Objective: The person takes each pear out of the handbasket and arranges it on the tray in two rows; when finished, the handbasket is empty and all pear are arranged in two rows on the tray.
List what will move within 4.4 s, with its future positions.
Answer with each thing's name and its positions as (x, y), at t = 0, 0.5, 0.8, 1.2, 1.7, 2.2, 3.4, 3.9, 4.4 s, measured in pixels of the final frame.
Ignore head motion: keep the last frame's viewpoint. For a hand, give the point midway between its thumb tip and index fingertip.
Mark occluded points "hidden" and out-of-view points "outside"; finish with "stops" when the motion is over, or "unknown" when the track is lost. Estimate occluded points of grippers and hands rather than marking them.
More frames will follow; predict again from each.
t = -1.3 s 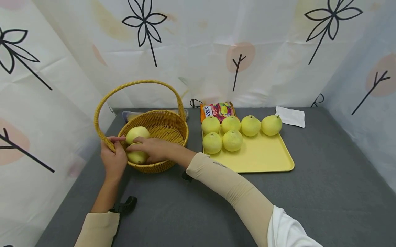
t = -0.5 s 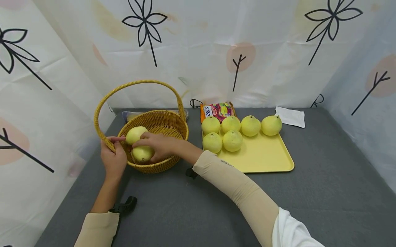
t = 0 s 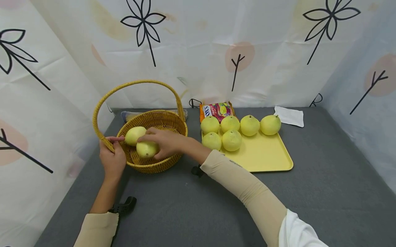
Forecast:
yellow pear: (147, 148) (150, 146) (152, 145) (159, 143) (170, 143) (183, 142) (214, 125) (231, 119) (246, 121)
right hand: (143, 150) (147, 149) (149, 147) (156, 146) (168, 145) (181, 144) (214, 125) (232, 118) (246, 118)

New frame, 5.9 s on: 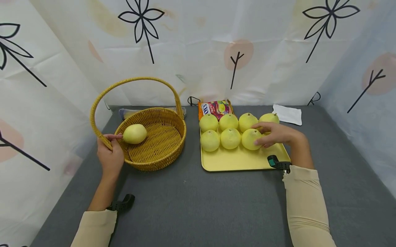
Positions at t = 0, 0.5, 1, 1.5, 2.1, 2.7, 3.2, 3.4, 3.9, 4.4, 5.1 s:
yellow pear: (135, 134) (135, 134) (135, 134) (135, 134) (135, 134) (135, 134) (133, 134) (133, 134) (133, 137) (138, 142) (146, 140)
right hand: (253, 136) (255, 127) (230, 119) (194, 121) (162, 130) (137, 134) (133, 136) (131, 136) (128, 139) (133, 141) (141, 142)

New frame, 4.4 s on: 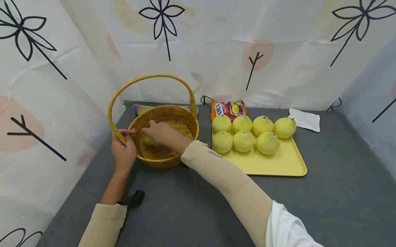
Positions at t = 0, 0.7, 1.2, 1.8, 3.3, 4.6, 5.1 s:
yellow pear: (151, 139) (159, 137) (160, 139) (163, 138) (203, 144) (241, 125) (263, 121)
right hand: (146, 137) (154, 139) (154, 142) (156, 140) (199, 140) (239, 121) (260, 116)

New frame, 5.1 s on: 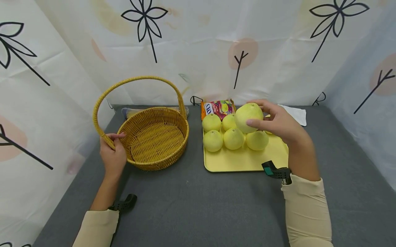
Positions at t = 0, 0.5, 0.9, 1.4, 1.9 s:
yellow pear: (249, 118) (267, 117) (280, 122) (281, 130) (279, 137)
right hand: (246, 114) (266, 112) (279, 117) (280, 125) (279, 132)

